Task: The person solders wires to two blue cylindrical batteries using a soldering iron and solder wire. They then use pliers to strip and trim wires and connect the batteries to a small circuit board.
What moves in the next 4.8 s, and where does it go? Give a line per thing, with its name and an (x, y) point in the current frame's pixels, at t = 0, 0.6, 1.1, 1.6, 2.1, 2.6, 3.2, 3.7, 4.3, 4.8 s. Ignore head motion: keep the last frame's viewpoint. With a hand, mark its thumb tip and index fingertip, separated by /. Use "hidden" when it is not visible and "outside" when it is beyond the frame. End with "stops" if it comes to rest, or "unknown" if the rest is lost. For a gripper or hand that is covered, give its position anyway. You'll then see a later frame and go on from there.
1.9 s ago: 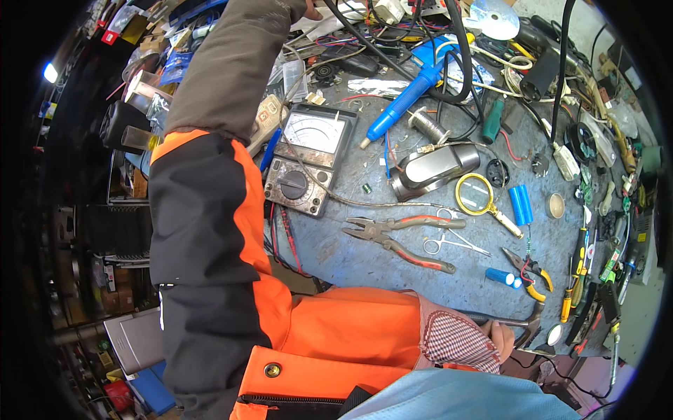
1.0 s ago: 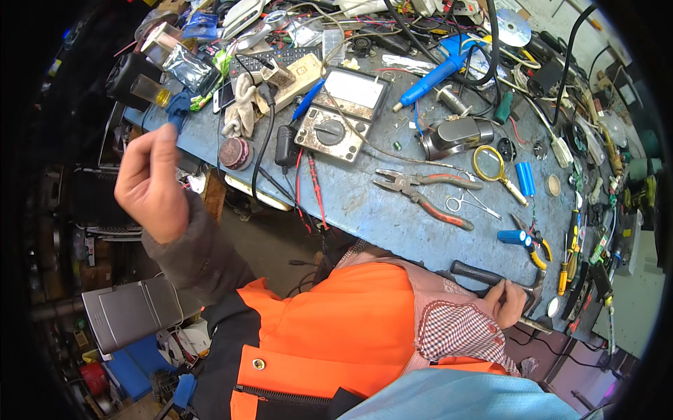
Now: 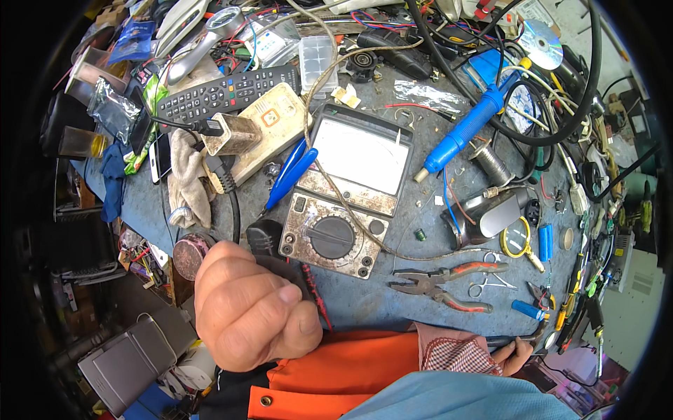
left hand: (316, 299)/(286, 294) (334, 296)/(303, 284) (325, 290)/(299, 282) (326, 277)/(299, 279) (320, 271)/(298, 278) (300, 269)/(280, 277) (261, 273)/(248, 264) (238, 253)/(236, 250) (273, 165)/(264, 166) (537, 322)/(551, 306)
right hand: (514, 343)/(519, 338) (520, 335)/(521, 332) (515, 339)/(518, 335) (517, 337)/(518, 333) (517, 335)/(518, 331) (516, 338)/(521, 331) (510, 342)/(516, 336) (507, 342)/(514, 338) (500, 332)/(510, 330) (499, 336)/(507, 337)

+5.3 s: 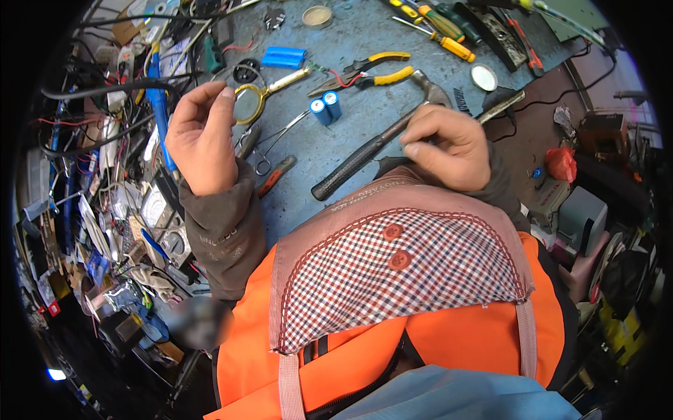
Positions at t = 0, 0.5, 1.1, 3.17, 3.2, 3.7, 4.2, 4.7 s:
blue two-cell battery pack: (284, 58) (284, 58) (280, 55) (254, 60) (254, 60) (259, 59) stops
yellow-handled needle-nose pliers: (366, 73) (366, 73) (366, 73) (339, 42) (338, 44) (331, 40) (326, 41) (324, 45)
small green circuit board with wires: (323, 70) (323, 70) (306, 51) (221, 42) (220, 41) (223, 48) (219, 54) (221, 61)
left hand: (226, 92)/(221, 83) (247, 91)/(244, 83) (259, 93)/(254, 84) (276, 47)/(271, 38) (276, 48)/(271, 39) (270, 54)/(262, 43) stops
right hand: (410, 148)/(404, 140) (351, 38)/(344, 38) (307, 54)/(304, 51) (331, 67)/(352, 55) (331, 68)/(351, 54) (335, 61)/(338, 41) (327, 65)/(332, 43) (322, 70)/(335, 53)

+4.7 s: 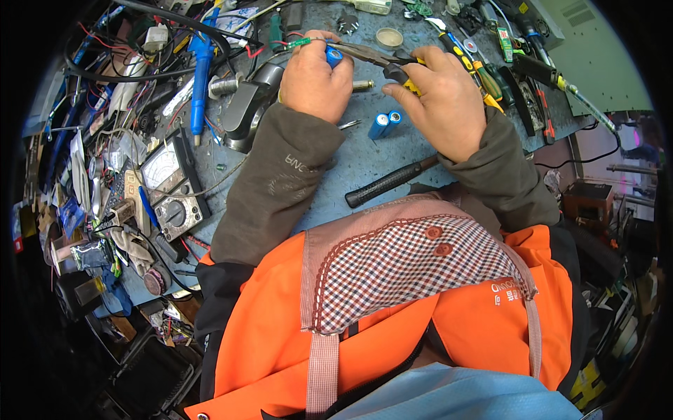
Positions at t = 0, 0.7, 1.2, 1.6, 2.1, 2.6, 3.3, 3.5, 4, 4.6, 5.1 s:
blue two-cell battery pack: (333, 57) (327, 57) (316, 49) (318, 48) (352, 64) (369, 61) stops
yellow-handled needle-nose pliers: (397, 68) (395, 72) (386, 68) (403, 33) (435, 65) (437, 58) (435, 68) (427, 71) (413, 77) (405, 86) (404, 88)
small green circuit board with wires: (300, 43) (337, 16) hidden hidden hidden (353, 45) (304, 61) (320, 57) (315, 48) (300, 45) (305, 50)
left hand: (342, 57)/(334, 45) (337, 59)/(333, 45) (339, 49)/(334, 41) (340, 57)/(332, 49) (344, 52)/(343, 30) (382, 53)/(369, 33) (338, 37)/(348, 41) (349, 41)/(357, 44) (353, 37)/(352, 35) (339, 35)/(342, 34) (343, 40)/(343, 35)
right hand: (392, 90)/(408, 79) (382, 94)/(397, 101) (378, 78)/(395, 101) (405, 38)/(413, 68) (426, 84)/(444, 84) (452, 76)/(452, 70) (431, 89)/(442, 76) (422, 92)/(436, 80) (405, 97)/(423, 91) (396, 108)/(409, 100) (391, 110)/(404, 107)

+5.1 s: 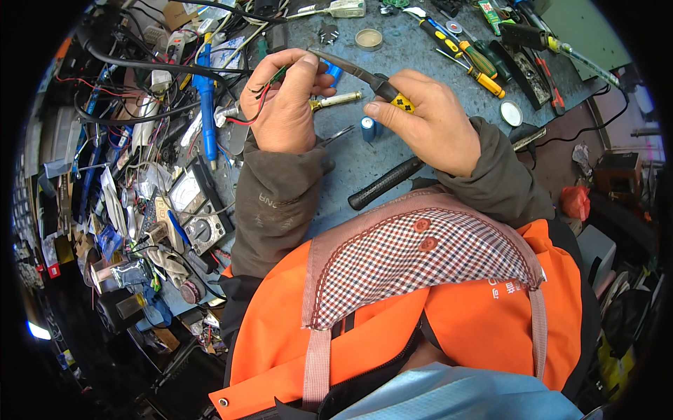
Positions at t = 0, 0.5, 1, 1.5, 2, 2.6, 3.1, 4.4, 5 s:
yellow-handled needle-nose pliers: (383, 87) (382, 82) (381, 78) (385, 77) (385, 83) (396, 82) (416, 70) (410, 72) (400, 80)
small green circuit board with wires: (278, 76) (274, 81) (269, 81) (278, 71) (271, 73) (277, 59) (308, 33) (308, 29) (297, 37)
left hand: (307, 58)/(309, 52) (305, 62)/(307, 58) (299, 61)/(301, 57) (317, 59)/(315, 50) (311, 60)/(311, 58) (316, 64)/(317, 53) (338, 86)/(316, 73) (333, 50)/(327, 39) (332, 48)/(334, 45)
right hand: (370, 112)/(387, 105) (376, 107)/(391, 89) (378, 99)/(392, 84) (380, 98)/(396, 83) (377, 105)/(394, 92) (385, 103)/(397, 91) (402, 91)/(416, 86) (394, 92)/(408, 92) (383, 102)/(396, 101)

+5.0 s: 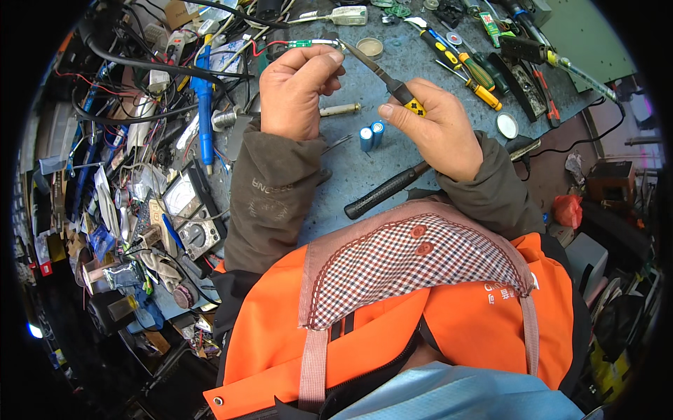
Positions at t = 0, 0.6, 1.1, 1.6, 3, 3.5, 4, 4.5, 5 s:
blue two-cell battery pack: (371, 136) (371, 136) (371, 136) (371, 136) (371, 136) (371, 136) (371, 136) (376, 132) (384, 96)
yellow-handled needle-nose pliers: (400, 91) (398, 96) (394, 98) (394, 95) (398, 99) (415, 90) (412, 87) (442, 91) (442, 91)
small green circuit board with wires: (300, 44) (296, 46) (289, 51) (289, 59) (298, 56) (293, 56) (294, 56) (301, 56) (315, 61)
left hand: (334, 57)/(336, 53) (311, 44)/(322, 44) (303, 42)/(314, 46) (306, 45)/(319, 50) (325, 53)/(335, 50) (319, 53)/(331, 54) (325, 59)/(335, 64) (327, 63)/(335, 64) (336, 67)/(352, 70)
right hand: (383, 113)/(395, 112) (381, 117)/(395, 116) (381, 117)/(392, 111) (383, 116)/(400, 99) (384, 113)/(398, 111) (412, 105)/(424, 95) (392, 113)/(413, 88) (365, 145)/(377, 118) (410, 85)/(386, 85)

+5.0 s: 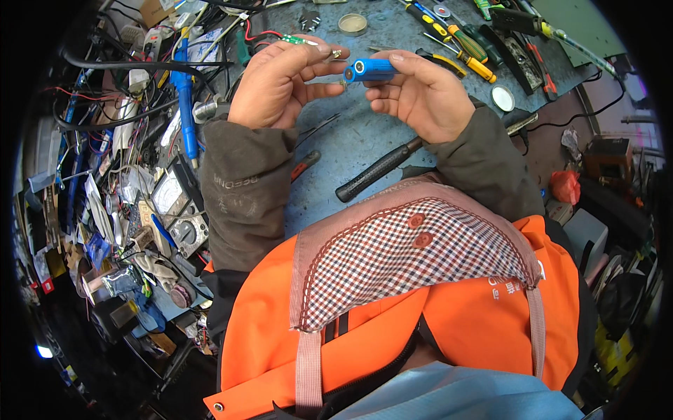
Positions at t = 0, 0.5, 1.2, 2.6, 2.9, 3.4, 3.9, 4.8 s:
blue two-cell battery pack: (370, 70) (373, 76) (370, 76) (376, 76) (373, 76) (366, 76) (368, 78) (362, 83)
small green circuit board with wires: (293, 40) (320, 45) (324, 47) (313, 58) (314, 58) (300, 56) (297, 56) (306, 60)
left hand: (316, 44)/(333, 46) (346, 57)/(359, 61) (346, 59)/(361, 64) (337, 65)/(346, 67) (335, 66)/(344, 69) (321, 60)/(333, 60) (318, 58)/(329, 59) (326, 64)/(340, 66)
right hand: (397, 58)/(371, 60) (396, 60)/(359, 58) (383, 61)/(359, 64) (390, 71)/(374, 46) (385, 71)/(372, 48) (378, 71)/(370, 52) (362, 90)/(361, 63) (355, 104)/(358, 73)

